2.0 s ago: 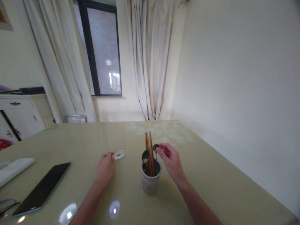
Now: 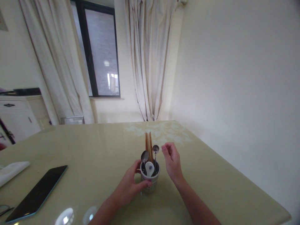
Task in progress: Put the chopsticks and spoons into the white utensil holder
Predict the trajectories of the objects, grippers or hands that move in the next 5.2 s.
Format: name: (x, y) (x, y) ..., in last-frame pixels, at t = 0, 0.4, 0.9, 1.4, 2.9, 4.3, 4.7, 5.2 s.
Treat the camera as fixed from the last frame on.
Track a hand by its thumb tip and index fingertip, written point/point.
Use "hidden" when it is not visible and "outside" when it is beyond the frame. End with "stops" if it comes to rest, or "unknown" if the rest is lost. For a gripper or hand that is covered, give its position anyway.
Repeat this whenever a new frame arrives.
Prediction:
white utensil holder: (150, 179) (148, 173) (163, 155) (181, 151) (182, 151) (139, 173) stops
bunch of wooden chopsticks: (149, 149) (149, 149) (149, 149) (149, 149) (149, 149) (149, 149) (136, 151) (138, 146)
left hand: (150, 181)/(148, 162) (148, 177)/(146, 162) (140, 176)/(139, 157) (137, 172)/(138, 157) (134, 165)/(128, 174) (128, 155)/(132, 143) (136, 137)/(137, 138) (136, 127)/(135, 129)
right hand: (164, 146)/(162, 150) (153, 165)/(149, 154) (159, 154)/(164, 143) (176, 144)/(186, 137) (174, 142)/(191, 139) (131, 177)/(139, 152) (130, 182)/(137, 156) (131, 178)/(138, 155)

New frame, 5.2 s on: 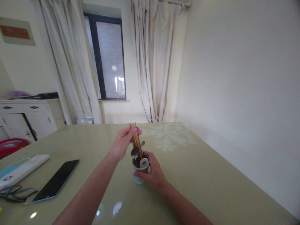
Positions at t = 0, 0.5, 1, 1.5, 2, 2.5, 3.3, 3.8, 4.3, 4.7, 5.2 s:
white ceramic spoon: (144, 164) (144, 164) (144, 164) (144, 164) (144, 164) (144, 164) (144, 164) (144, 164) (144, 164) (144, 164) (137, 165)
large metal spoon: (135, 155) (135, 155) (135, 155) (135, 155) (135, 155) (140, 151) (121, 165) (121, 166) stops
slim round metal spoon: (142, 145) (142, 145) (142, 145) (142, 145) (142, 145) (142, 145) (142, 145) (133, 150) (112, 162) (120, 155) (117, 163)
bunch of wooden chopsticks: (136, 141) (112, 129) (120, 169) (123, 170) (127, 164) (123, 165) stops
left hand: (138, 127)/(138, 129) (104, 115)/(106, 116) (124, 148)/(122, 153) (124, 171)/(123, 158) (134, 185)/(136, 171) (142, 149)/(141, 150) (123, 155)/(123, 157) (134, 148)/(134, 149) (116, 147)/(115, 152) (121, 152)/(122, 152) (138, 159)/(139, 159)
right hand: (134, 175)/(141, 153) (134, 174)/(142, 153) (135, 174)/(143, 153) (136, 173)/(143, 152) (138, 172)/(145, 152) (138, 175)/(145, 154) (137, 178)/(144, 154) (134, 188)/(138, 158) (135, 186)/(139, 158) (134, 185)/(139, 157) (132, 186)/(137, 159)

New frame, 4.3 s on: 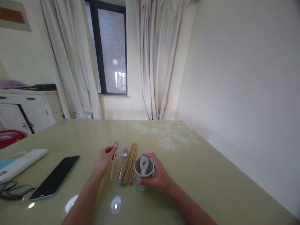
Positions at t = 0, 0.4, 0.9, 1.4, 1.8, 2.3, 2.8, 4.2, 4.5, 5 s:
white utensil holder: (144, 174) (143, 174) (142, 174) (144, 171) (148, 162) (147, 162) (144, 160) (140, 156) (140, 157) (156, 172)
white ceramic spoon: (144, 165) (144, 165) (144, 166) (112, 151) (114, 157) (116, 153) hidden (125, 152) stops
large metal spoon: (122, 165) (122, 165) (122, 165) (122, 165) (122, 165) (122, 165) (127, 155) (135, 154) stops
slim round metal spoon: (113, 160) (122, 152) (118, 160) (115, 169) (115, 169) (115, 169) hidden hidden hidden hidden
left hand: (118, 144)/(117, 149) (122, 149)/(123, 149) (142, 157)/(142, 158) (112, 140)/(110, 140) (117, 151)/(117, 148) (115, 152)/(115, 150) (129, 163)/(126, 153) (139, 158)/(132, 145) (143, 163)/(136, 150) (152, 184)/(150, 158)
right hand: (138, 186)/(142, 157) (137, 185)/(142, 156) (135, 186)/(140, 158) (138, 178)/(146, 152) (145, 165)/(151, 149) (144, 165)/(151, 148) (142, 168)/(147, 153) (159, 148)/(166, 158) (170, 144)/(175, 155) (159, 150)/(160, 159)

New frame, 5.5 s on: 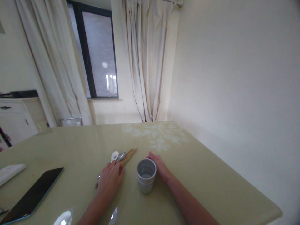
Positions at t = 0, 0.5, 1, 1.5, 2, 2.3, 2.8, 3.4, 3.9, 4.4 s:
wooden chopstick: hidden (131, 162) (149, 151) (155, 152) (149, 155) (147, 156) (147, 156) (147, 156) (147, 156) hidden
wooden chopstick: hidden hidden hidden hidden (131, 164) (136, 158) (154, 146) (156, 149) (150, 154) hidden
wooden chopstick: hidden hidden hidden hidden hidden hidden hidden hidden (130, 155) (140, 158)
left hand: (121, 168)/(121, 170) (125, 169)/(125, 172) (132, 162)/(134, 161) (121, 165)/(122, 166) (126, 170)/(126, 173) (132, 161)/(133, 164) (129, 160)/(133, 157) (120, 165)/(120, 166) (123, 162)/(122, 164) (133, 163)/(133, 167)
right hand: (149, 151)/(146, 162) (147, 153)/(146, 162) (155, 144)/(154, 148) (157, 144)/(153, 146) (148, 151)/(146, 152) (150, 149)/(147, 153) (158, 142)/(157, 145) (157, 145)/(153, 144) (150, 150)/(148, 154) (149, 149)/(146, 158)

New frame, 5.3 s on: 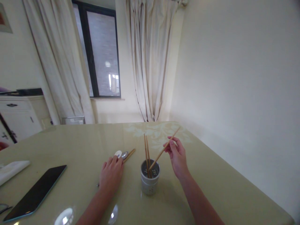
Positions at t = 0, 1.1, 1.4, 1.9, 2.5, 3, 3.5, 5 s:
wooden chopstick: (164, 149) (152, 155) hidden hidden hidden hidden hidden hidden
wooden chopstick: hidden (133, 165) (135, 166) (142, 158) (166, 144) (161, 150) (154, 153) hidden
left hand: (120, 163)/(122, 161) (126, 166)/(127, 168) (129, 168)/(130, 171) (137, 164)/(140, 163) (133, 165)/(140, 158) (128, 163)/(133, 158) (122, 164)/(123, 165) (128, 162)/(131, 158)
right hand: (171, 140)/(168, 139) (150, 152)/(150, 154) (149, 154)/(149, 154) (147, 155)/(146, 160) (169, 141)/(169, 143) (162, 147)/(161, 145) (153, 151)/(153, 155) (167, 142)/(167, 143)

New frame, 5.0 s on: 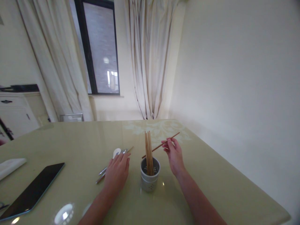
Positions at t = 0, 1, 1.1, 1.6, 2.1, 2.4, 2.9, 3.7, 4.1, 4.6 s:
reddish wooden chopstick: (161, 144) (163, 148) (159, 150) (152, 151) hidden hidden hidden hidden hidden hidden
wooden chopstick: (128, 152) (128, 152) (128, 158) (136, 155) (144, 155) (147, 153) (177, 141) (155, 150) (154, 149) hidden
left hand: (127, 159)/(130, 156) (119, 161)/(120, 160) (120, 162)/(120, 161) (132, 159)/(135, 158) (139, 162)/(144, 158) (141, 163)/(146, 159) (138, 167)/(146, 161) (118, 157)/(119, 153) (115, 158)/(116, 155) (111, 153)/(115, 153)
right hand: (167, 139)/(167, 141) (166, 142)/(163, 138) (159, 145)/(156, 142) (152, 149)/(150, 151) (152, 149)/(150, 154) (148, 152)/(147, 154) (183, 136)/(182, 138) (154, 149)/(155, 149) (153, 150)/(153, 149) (154, 149)/(153, 151)

